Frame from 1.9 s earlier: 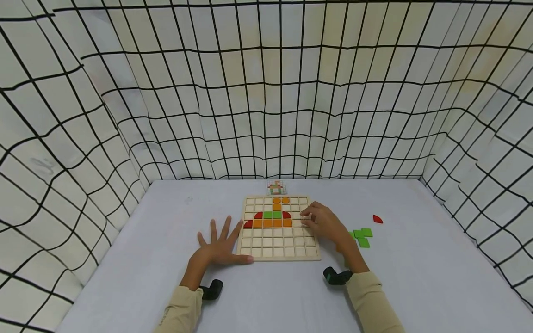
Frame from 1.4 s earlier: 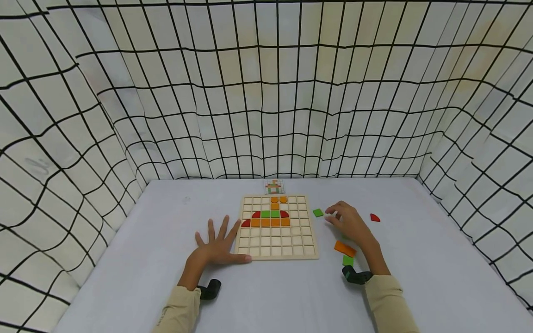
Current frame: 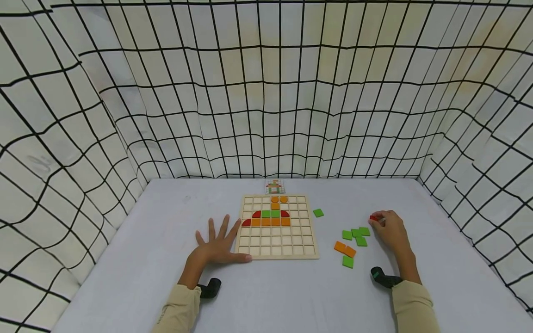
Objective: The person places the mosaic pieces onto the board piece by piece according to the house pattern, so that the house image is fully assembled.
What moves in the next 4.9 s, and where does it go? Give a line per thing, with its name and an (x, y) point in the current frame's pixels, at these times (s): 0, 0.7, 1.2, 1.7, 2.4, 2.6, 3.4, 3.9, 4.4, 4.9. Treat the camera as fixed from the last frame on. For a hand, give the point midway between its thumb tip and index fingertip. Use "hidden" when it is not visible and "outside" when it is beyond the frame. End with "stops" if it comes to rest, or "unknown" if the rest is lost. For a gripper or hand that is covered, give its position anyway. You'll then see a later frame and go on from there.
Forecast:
red quarter-circle tile: (375, 217) (372, 218) (364, 218) (345, 212) (313, 214) (305, 216) (294, 220) stops
right hand: (361, 219) (358, 219) (350, 219) (332, 214) (300, 216) (293, 218) (282, 221) (282, 223) (283, 220) (303, 211)

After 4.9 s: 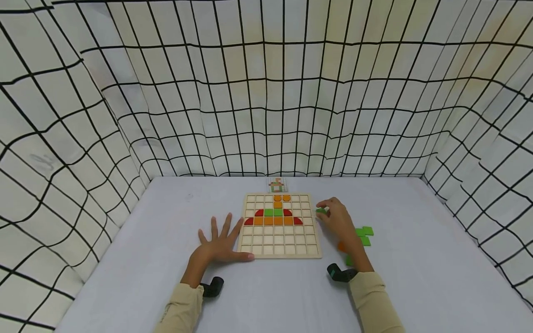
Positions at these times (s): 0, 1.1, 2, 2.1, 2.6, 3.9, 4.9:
green square tile: (321, 211) (320, 215) (317, 213) (314, 212) (284, 219) (259, 229) (258, 229)
right hand: (306, 210) (309, 214) (306, 213) (303, 212) (273, 220) (248, 229) (263, 221)

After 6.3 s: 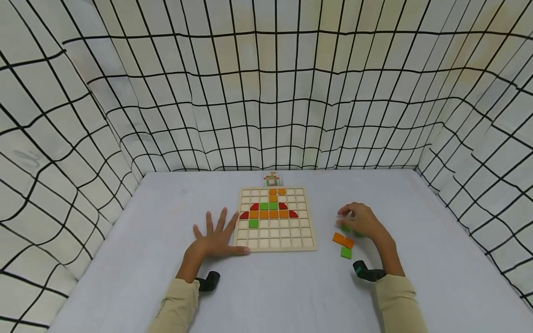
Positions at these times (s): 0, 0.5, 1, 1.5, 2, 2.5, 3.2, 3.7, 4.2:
green square tile: (346, 228) (344, 223) (343, 220) (330, 217) (309, 216) (289, 219) (284, 222) stops
right hand: (326, 218) (331, 222) (334, 220) (319, 217) (298, 217) (279, 220) (274, 222) stops

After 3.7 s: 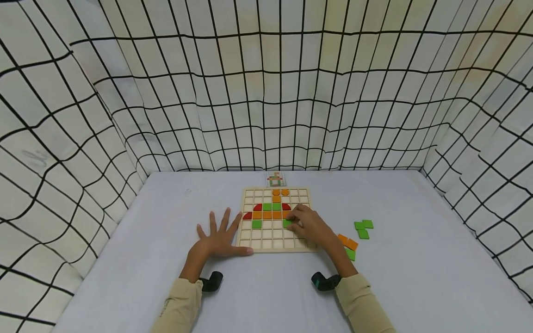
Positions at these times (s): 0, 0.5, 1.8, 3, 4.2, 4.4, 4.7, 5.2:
green square tile: (359, 226) (359, 226) hidden (359, 225) (356, 216) (355, 215) (347, 212) (322, 212)
right hand: (277, 223) (277, 223) (330, 212) (345, 223) (344, 214) (343, 214) (336, 212) (310, 213)

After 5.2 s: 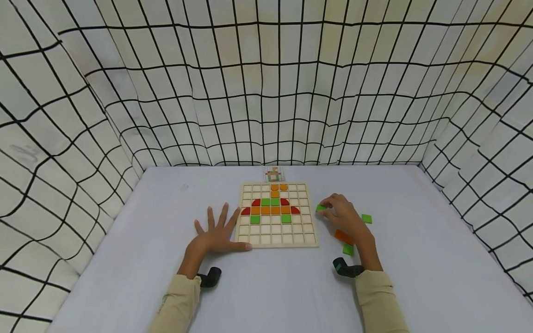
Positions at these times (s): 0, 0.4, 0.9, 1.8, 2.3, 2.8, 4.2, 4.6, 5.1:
green square tile: (321, 208) (294, 213) (264, 221) (254, 229) stops
right hand: (308, 209) (281, 215) (252, 224) (243, 229) (242, 230) (243, 229) (315, 212) (348, 215) (354, 218)

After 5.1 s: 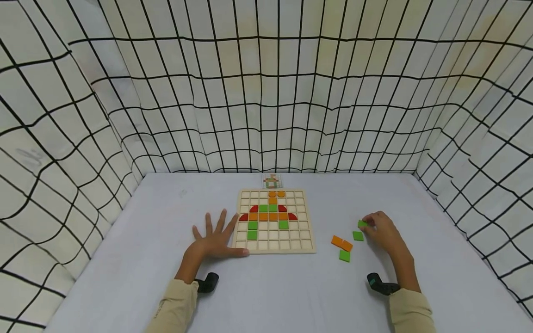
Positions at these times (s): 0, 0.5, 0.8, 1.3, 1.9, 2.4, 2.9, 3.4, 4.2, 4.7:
green square tile: (362, 224) (362, 224) (361, 224) (346, 222) (321, 226) (297, 229) (285, 233) stops
right hand: (351, 224) (351, 225) (350, 226) (335, 223) (308, 228) (284, 231) (274, 234) (274, 235) (276, 233) (288, 228)

